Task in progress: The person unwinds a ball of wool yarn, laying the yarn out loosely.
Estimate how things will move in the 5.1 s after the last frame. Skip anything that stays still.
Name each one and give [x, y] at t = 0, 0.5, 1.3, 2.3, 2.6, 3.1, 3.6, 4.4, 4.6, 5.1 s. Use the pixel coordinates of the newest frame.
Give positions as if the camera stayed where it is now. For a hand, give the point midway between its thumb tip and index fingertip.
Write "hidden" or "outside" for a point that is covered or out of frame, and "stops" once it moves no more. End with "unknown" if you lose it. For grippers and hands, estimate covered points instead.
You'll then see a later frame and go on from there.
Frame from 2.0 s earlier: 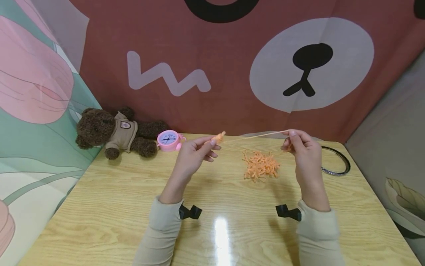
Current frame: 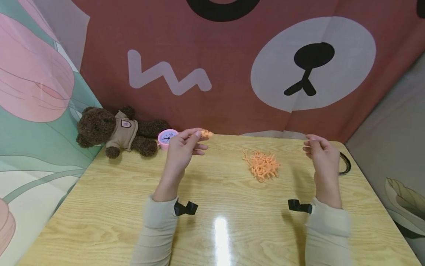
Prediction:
orange wool yarn: [206, 134] [226, 144] [213, 138] [188, 129] [176, 127] [163, 125] [201, 133] [230, 151] [229, 147] [218, 139]
left hand: [203, 132] [225, 141] [212, 135] [186, 126] [175, 125] [162, 124] [202, 130] [233, 147] [230, 145] [217, 138]
right hand: [311, 136] [245, 147] [272, 138] [320, 132] [327, 133] [336, 136] [305, 142] [242, 155] [254, 147] [276, 136]

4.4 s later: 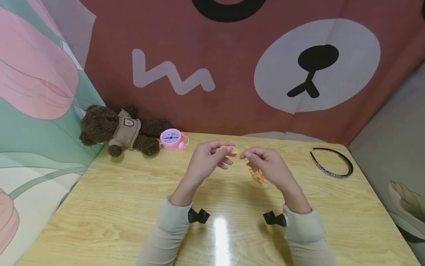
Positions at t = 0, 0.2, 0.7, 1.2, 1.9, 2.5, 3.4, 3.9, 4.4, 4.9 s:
orange wool yarn: [232, 151] [232, 148] [220, 139] [216, 143] [205, 139] [204, 147] [203, 141] [203, 139] [216, 144] [229, 153]
left hand: [235, 147] [233, 145] [220, 138] [219, 137] [203, 133] [207, 132] [206, 134] [203, 133] [219, 138] [233, 149]
right hand: [245, 156] [257, 147] [279, 137] [292, 133] [299, 131] [296, 131] [348, 135] [370, 145] [299, 136] [234, 160]

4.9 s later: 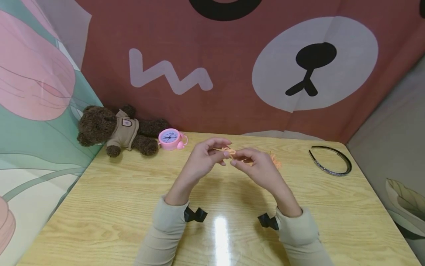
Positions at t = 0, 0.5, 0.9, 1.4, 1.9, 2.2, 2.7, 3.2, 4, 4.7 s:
orange wool yarn: [228, 152] [225, 153] [220, 147] [209, 134] [213, 137] [205, 141] [203, 139] [196, 137] [191, 135] [262, 166]
left hand: [231, 148] [227, 145] [221, 143] [207, 135] [211, 136] [203, 134] [205, 132] [203, 131] [188, 125] [186, 128]
right hand: [232, 160] [250, 147] [262, 141] [266, 138] [273, 136] [267, 139] [282, 134] [325, 128] [371, 137] [347, 139]

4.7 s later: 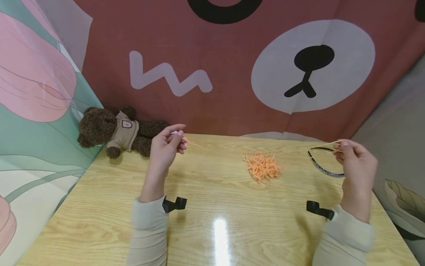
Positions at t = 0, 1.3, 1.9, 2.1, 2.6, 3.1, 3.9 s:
left hand: [186, 129] [231, 155] [216, 148] [215, 146] [209, 145] [196, 140] [213, 149]
right hand: [345, 140] [256, 145] [292, 134] [291, 135] [299, 132] [304, 134] [276, 146]

